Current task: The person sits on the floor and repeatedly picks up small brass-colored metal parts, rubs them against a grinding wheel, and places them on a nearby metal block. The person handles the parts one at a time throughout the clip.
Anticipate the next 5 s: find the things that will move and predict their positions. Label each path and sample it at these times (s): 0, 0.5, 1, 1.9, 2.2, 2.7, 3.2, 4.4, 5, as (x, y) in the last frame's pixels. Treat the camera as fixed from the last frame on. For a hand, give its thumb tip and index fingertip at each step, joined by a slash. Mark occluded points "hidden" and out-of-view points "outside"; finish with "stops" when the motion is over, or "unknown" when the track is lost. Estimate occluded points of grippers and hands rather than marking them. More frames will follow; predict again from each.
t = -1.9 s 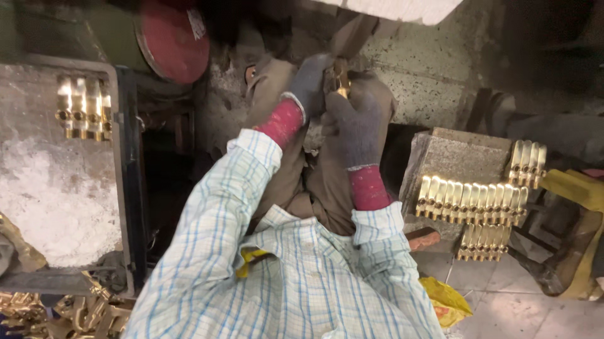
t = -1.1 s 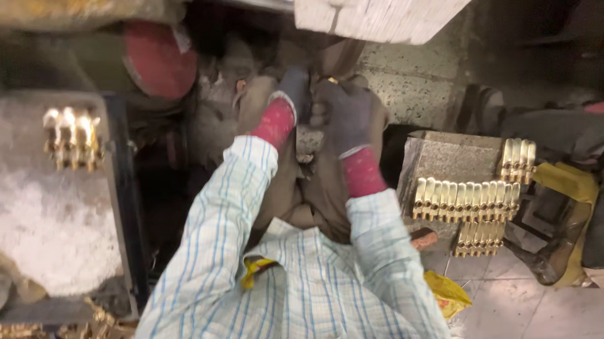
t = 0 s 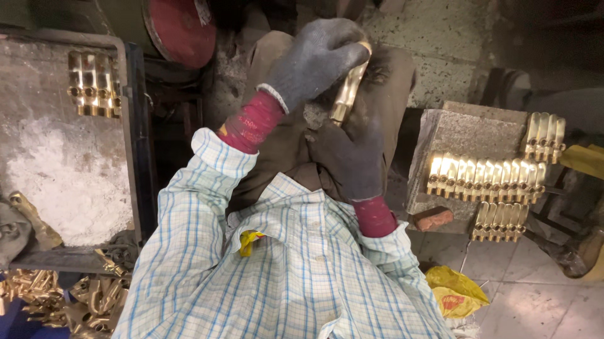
polished brass handle part: (351, 85) (341, 59) (336, 57) (327, 48) (322, 75) (325, 41) (331, 45) (322, 56) (329, 28)
left hand: (358, 51)/(360, 50) (325, 49)/(342, 51) (330, 44)/(338, 53) (333, 50)/(336, 61) (323, 57)/(332, 63) (328, 43)/(334, 37) (323, 43)/(335, 39) (299, 65)/(311, 63) (306, 9)/(318, 9)
right hand: (321, 131)/(329, 111) (344, 96)/(354, 75) (335, 96)/(334, 91) (337, 74)/(332, 77) (318, 116)/(321, 111) (322, 72)/(326, 81) (330, 69)/(326, 69) (344, 87)/(342, 80) (354, 32)/(354, 32)

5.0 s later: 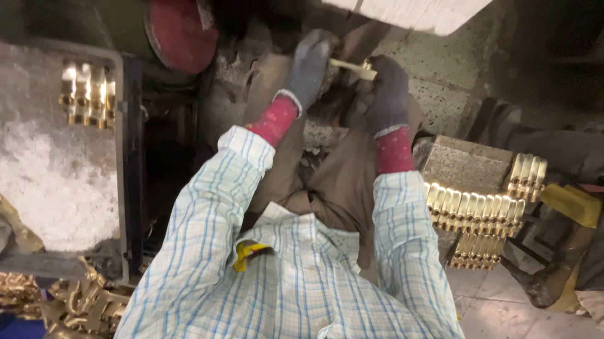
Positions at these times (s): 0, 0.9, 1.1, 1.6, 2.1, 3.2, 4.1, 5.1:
polished brass handle part: (353, 68) (335, 118) (335, 118) (224, 134) (25, 84) (69, 89) stops
polished brass handle part: (515, 175) (515, 175) (515, 175) (515, 175) (515, 175) (524, 160) (387, 121) (350, 61)
left hand: (328, 40)/(339, 42) (336, 79)/(349, 75) (336, 85)/(347, 61) (261, 144)/(255, 130) (43, 82)/(29, 75) (210, 99)/(206, 92) (334, 93)/(349, 86) (325, 24)/(333, 35)
right hand: (373, 67)/(372, 67) (326, 148)/(319, 127) (325, 151)/(319, 130) (262, 163)/(268, 133) (324, 142)/(327, 132) (509, 178)/(522, 178) (410, 151)/(414, 135) (359, 88)/(367, 77)

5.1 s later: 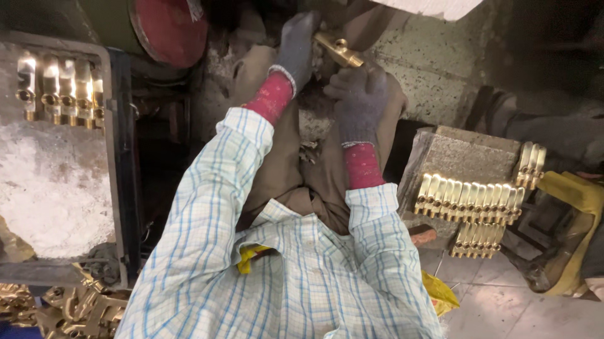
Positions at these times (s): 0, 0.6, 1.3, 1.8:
polished brass handle part: (338, 50) (334, 56) (359, 103) (363, 83)
left hand: (311, 11)/(320, 24) (306, 23)/(309, 40) (297, 112)/(301, 101) (333, 76)/(336, 76)
right hand: (349, 78)/(357, 67) (372, 60)/(354, 63) (354, 116)/(348, 103) (381, 86)/(382, 92)

